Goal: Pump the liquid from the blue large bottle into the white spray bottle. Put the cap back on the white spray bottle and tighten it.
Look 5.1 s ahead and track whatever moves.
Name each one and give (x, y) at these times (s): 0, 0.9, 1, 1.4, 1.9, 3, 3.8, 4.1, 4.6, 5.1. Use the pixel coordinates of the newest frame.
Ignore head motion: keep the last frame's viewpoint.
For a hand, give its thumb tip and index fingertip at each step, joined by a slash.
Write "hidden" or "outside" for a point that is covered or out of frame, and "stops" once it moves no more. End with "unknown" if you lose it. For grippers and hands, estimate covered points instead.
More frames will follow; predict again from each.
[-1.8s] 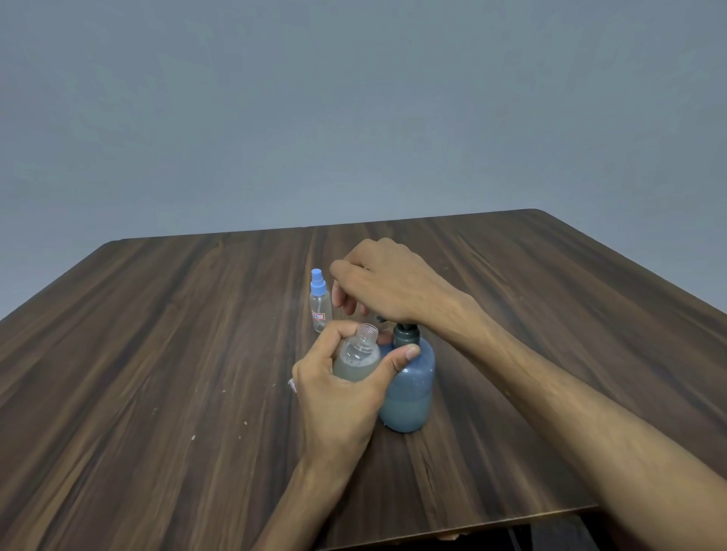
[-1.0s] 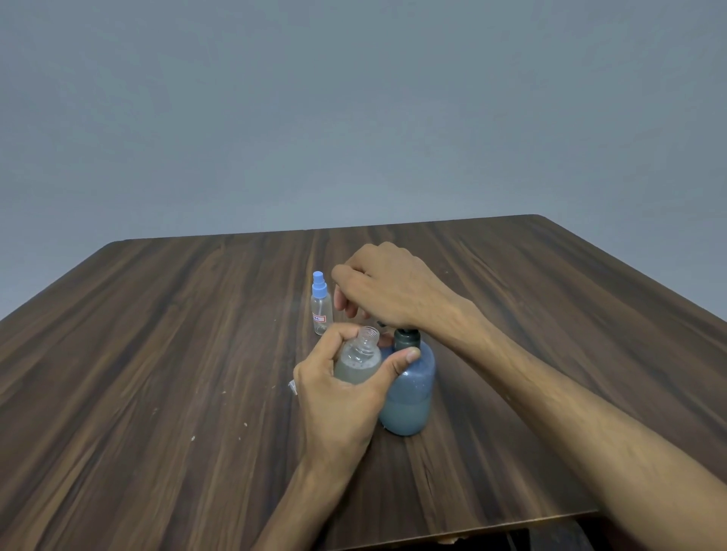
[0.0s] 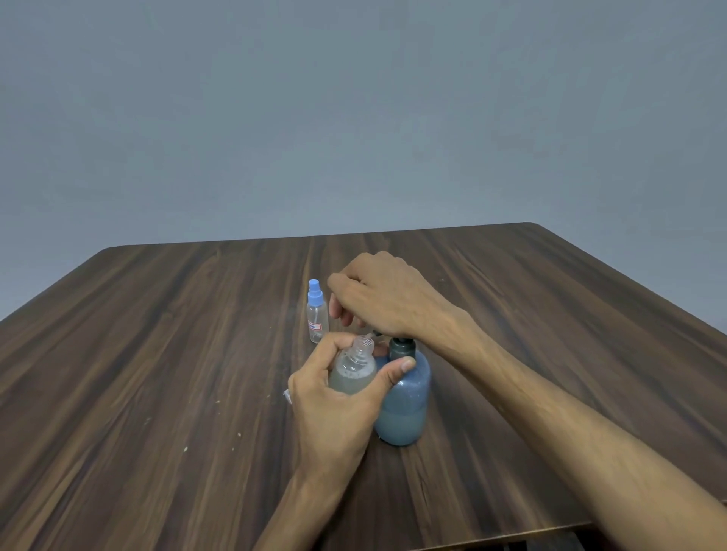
large blue pump bottle: (402, 399) (402, 399) (402, 399) (402, 399) (402, 399) (401, 394) (399, 324) (385, 349) stops
clear whitish spray bottle: (352, 371) (353, 372) (353, 373) (352, 373) (352, 372) (334, 367) (264, 351) (248, 334) (272, 335) (303, 368)
white spray cap with dip tube: (287, 395) (287, 395) (287, 395) (287, 395) (287, 395) (287, 395) (287, 395) (287, 395) (309, 373) (281, 266)
left hand: (405, 354)/(374, 349) (407, 354)/(373, 350) (407, 354)/(373, 350) (406, 356)/(373, 352) (408, 354)/(374, 350) (379, 338)/(359, 344) (258, 334)/(262, 307) (253, 317)/(231, 291) (304, 335)/(263, 307) (325, 388)/(300, 351)
right hand: (338, 280)/(342, 318) (340, 276)/(343, 310) (339, 274)/(342, 310) (339, 277)/(341, 314) (355, 261)/(341, 293) (422, 350)/(404, 342) (383, 337)/(402, 281) (350, 337)/(341, 333) (320, 378)/(328, 378) (304, 264)/(309, 263)

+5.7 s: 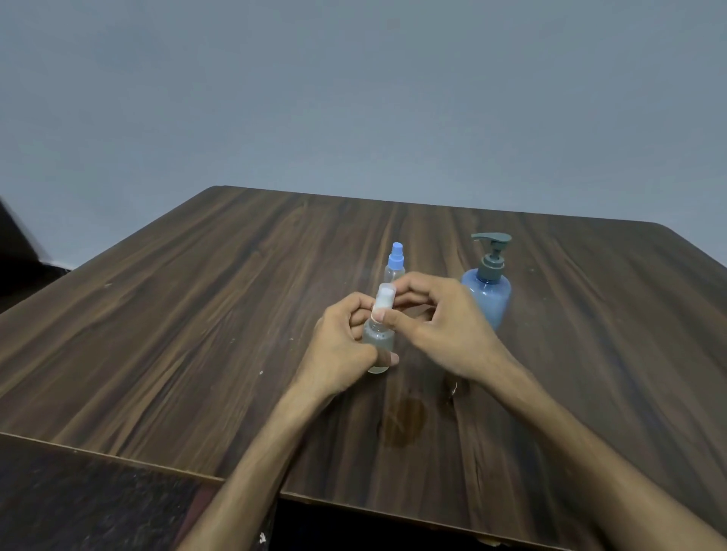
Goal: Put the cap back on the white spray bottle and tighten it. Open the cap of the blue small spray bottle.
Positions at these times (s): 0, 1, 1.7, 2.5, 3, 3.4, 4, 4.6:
clear whitish spray bottle: (377, 343) (381, 346) (381, 344) (380, 345) (379, 345) (366, 329) (359, 282) (367, 279)
white spray cap with dip tube: (384, 301) (382, 307) (382, 301) (383, 303) (381, 301) (367, 295) (359, 251) (367, 248)
small spray bottle with blue cap: (394, 269) (394, 269) (394, 269) (394, 269) (394, 269) (394, 269) (400, 272) (436, 325)
left hand: (387, 362)/(381, 322) (392, 366)/(384, 325) (392, 366)/(389, 320) (390, 368)/(381, 332) (391, 365)/(380, 335) (376, 351)/(367, 316) (370, 302)/(351, 267) (423, 317)/(433, 309)
right hand: (379, 313)/(382, 304) (384, 312)/(411, 304) (361, 298)/(409, 296) (373, 304)/(391, 300) (378, 305)/(407, 304) (398, 300)/(417, 275) (383, 284)/(395, 278) (400, 351)/(392, 340)

